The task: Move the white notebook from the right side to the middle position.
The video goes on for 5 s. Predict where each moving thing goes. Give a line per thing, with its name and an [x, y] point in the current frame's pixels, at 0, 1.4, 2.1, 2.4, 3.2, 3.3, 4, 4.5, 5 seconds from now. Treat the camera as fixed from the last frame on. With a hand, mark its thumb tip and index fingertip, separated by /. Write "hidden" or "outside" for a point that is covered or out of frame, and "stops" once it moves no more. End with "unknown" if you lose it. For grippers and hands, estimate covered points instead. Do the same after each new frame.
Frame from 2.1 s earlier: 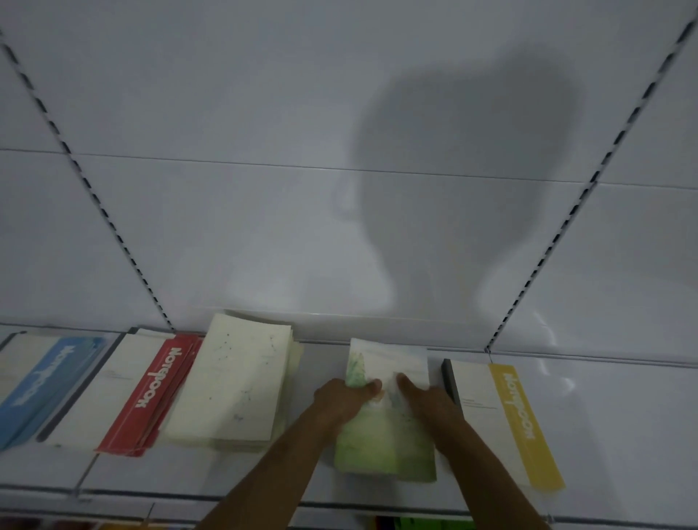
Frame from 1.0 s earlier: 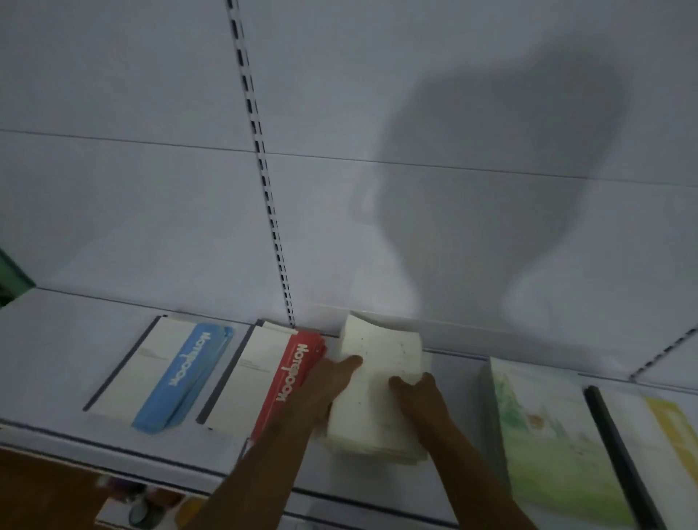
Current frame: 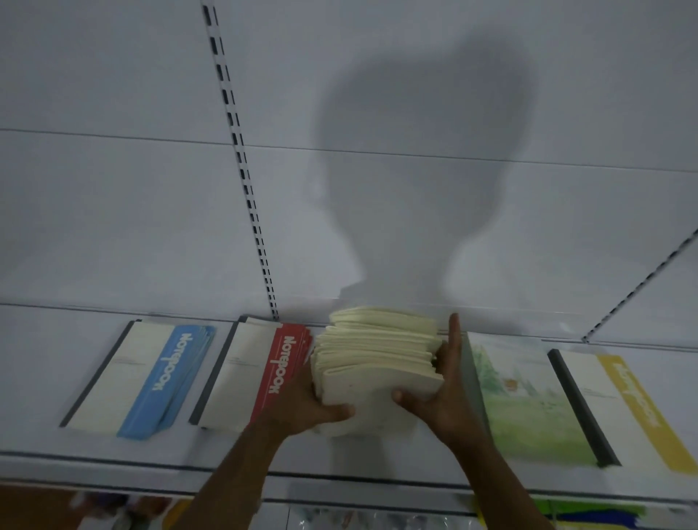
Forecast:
white speckled notebook stack: [376, 372] [394, 374] [390, 367] [389, 365] [395, 369] [401, 374] [401, 377] [401, 372] [401, 370]
left hand: [354, 409]/[343, 348] [371, 399]/[345, 334] [317, 314]/[347, 301] [325, 310]/[352, 297] [336, 333]/[367, 330] [339, 338]/[366, 334] [355, 356]/[375, 366] [329, 355]/[358, 349] [338, 354]/[356, 345]
right hand: [387, 392]/[445, 317] [398, 396]/[418, 350] [395, 394]/[435, 328] [393, 381]/[420, 335] [393, 397]/[414, 363] [395, 405]/[417, 373] [394, 421]/[409, 393] [398, 422]/[419, 377] [410, 398]/[423, 360]

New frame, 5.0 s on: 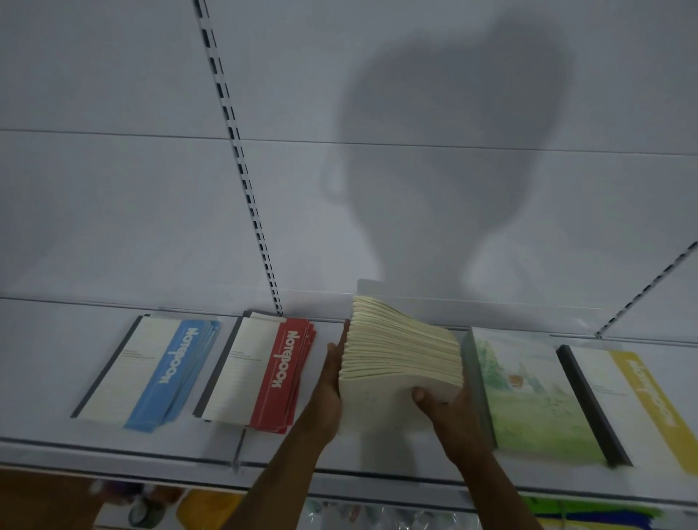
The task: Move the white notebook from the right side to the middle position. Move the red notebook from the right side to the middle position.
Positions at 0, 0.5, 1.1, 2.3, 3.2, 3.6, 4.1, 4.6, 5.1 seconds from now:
white speckled notebook stack: [399, 366] [398, 363] [399, 364] [400, 358] [390, 379] [392, 379] [392, 381] [399, 380] [399, 380]
left hand: [336, 349]/[357, 340] [336, 342]/[356, 335] [341, 335]/[363, 317] [375, 419]/[358, 328] [372, 366]/[358, 373] [370, 352]/[371, 372] [370, 350]/[363, 363] [263, 334]/[256, 333] [251, 363]/[242, 358]
right hand: [407, 394]/[424, 356] [404, 382]/[430, 343] [452, 359]/[434, 351] [437, 342]/[420, 339] [418, 340]/[420, 369] [420, 341]/[425, 369] [418, 346]/[433, 372] [317, 323]/[326, 318] [267, 364]/[292, 363]

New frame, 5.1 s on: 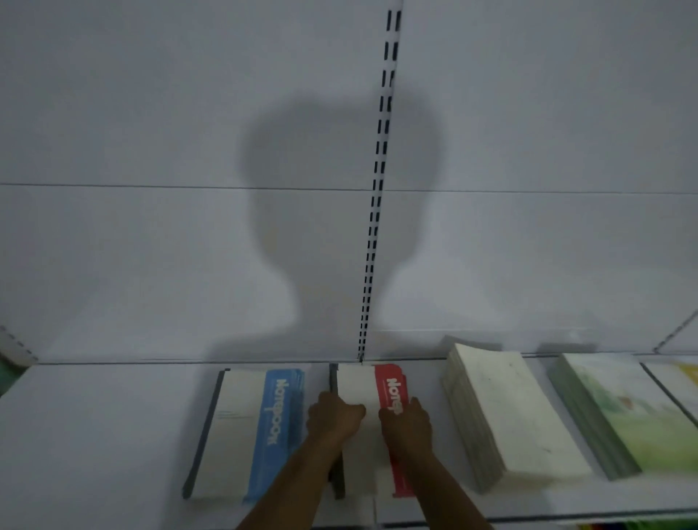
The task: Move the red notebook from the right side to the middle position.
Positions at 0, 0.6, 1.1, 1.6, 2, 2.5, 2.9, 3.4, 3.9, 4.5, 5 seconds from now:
red-striped notebook stack: [371, 429] [392, 402] [398, 418] [400, 419] [396, 418] [396, 413] [394, 416] [394, 409] [388, 379] [394, 383] [392, 399]
left hand: [363, 410]/[344, 406] [367, 380]/[362, 367] [349, 360]/[364, 348] [356, 362]/[374, 347] [331, 383]/[369, 386] [350, 401]/[374, 410] [347, 407]/[369, 405] [348, 407]/[371, 411] [319, 371]/[334, 381] [358, 384]/[357, 383] [368, 407]/[366, 397]
right hand: [382, 409]/[401, 406] [420, 394]/[419, 376] [437, 368]/[420, 372] [451, 363]/[422, 373] [446, 393]/[409, 403] [439, 411]/[412, 416] [434, 417]/[409, 423] [435, 414]/[414, 426] [442, 373]/[408, 385] [426, 392]/[415, 386] [416, 414]/[411, 405]

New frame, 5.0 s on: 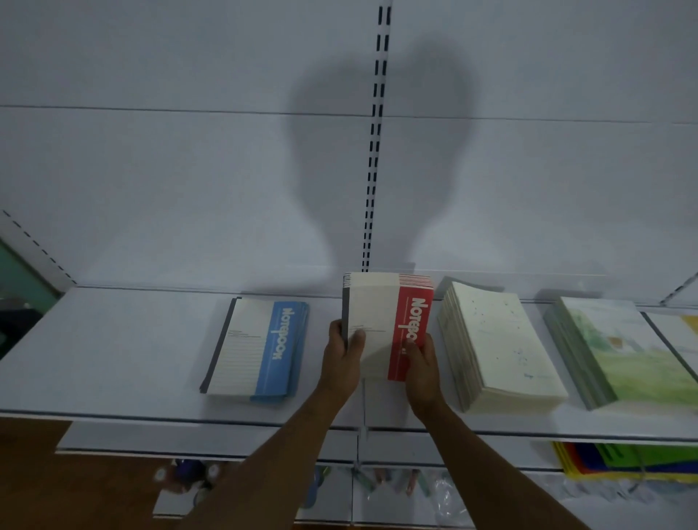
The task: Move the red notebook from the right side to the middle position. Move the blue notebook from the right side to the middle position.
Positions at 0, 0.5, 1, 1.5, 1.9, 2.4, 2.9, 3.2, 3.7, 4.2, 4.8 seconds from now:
red-striped notebook stack: [385, 326] [381, 343] [380, 349] stops
blue-striped notebook stack: [255, 348] [255, 348] [255, 348] [259, 349] [259, 355] [250, 324] [261, 324] [266, 321] [249, 317] [256, 322] [256, 322]
left hand: [361, 329]/[360, 320] [365, 332]/[350, 347] [355, 322]/[334, 329] [242, 330]/[220, 324] [245, 327]/[240, 333] [231, 326]/[231, 294] [244, 334]/[244, 297] [249, 333]/[251, 301] [228, 283]/[234, 286] [232, 278]/[238, 294] [230, 275]/[243, 285]
right hand: [406, 339]/[402, 332] [403, 337]/[414, 344] [394, 333]/[417, 321] [283, 332]/[297, 332] [275, 330]/[293, 338] [267, 332]/[277, 307] [285, 333]/[284, 317] [285, 333]/[289, 316] [285, 276]/[285, 284] [302, 279]/[288, 295] [304, 275]/[291, 291]

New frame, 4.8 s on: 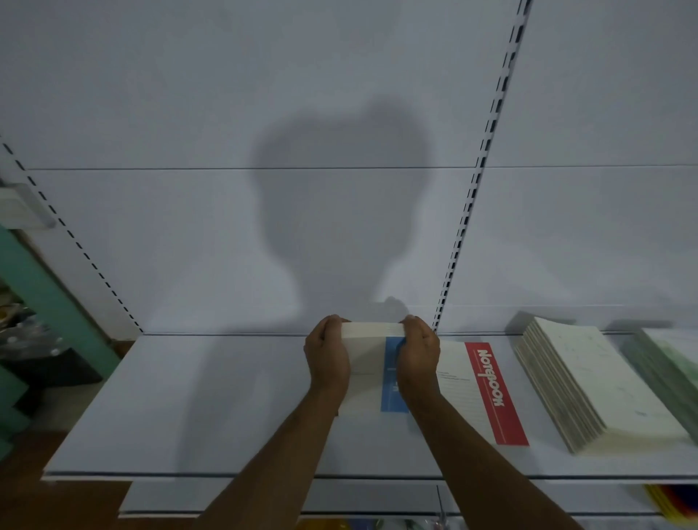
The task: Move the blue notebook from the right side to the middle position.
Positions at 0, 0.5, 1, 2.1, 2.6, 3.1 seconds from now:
blue-striped notebook stack: [372, 367] [374, 366] [371, 374] [371, 376] [375, 384] [372, 384]
left hand: [335, 320]/[351, 330] [316, 336]/[349, 344] [330, 360]/[355, 362] [342, 367]/[332, 373] [343, 371]/[333, 372] [343, 372]/[336, 381]
right hand: [409, 317]/[401, 334] [426, 333]/[400, 346] [406, 369]/[398, 372] [399, 368]/[402, 378] [396, 377]/[405, 380] [395, 376]/[401, 374]

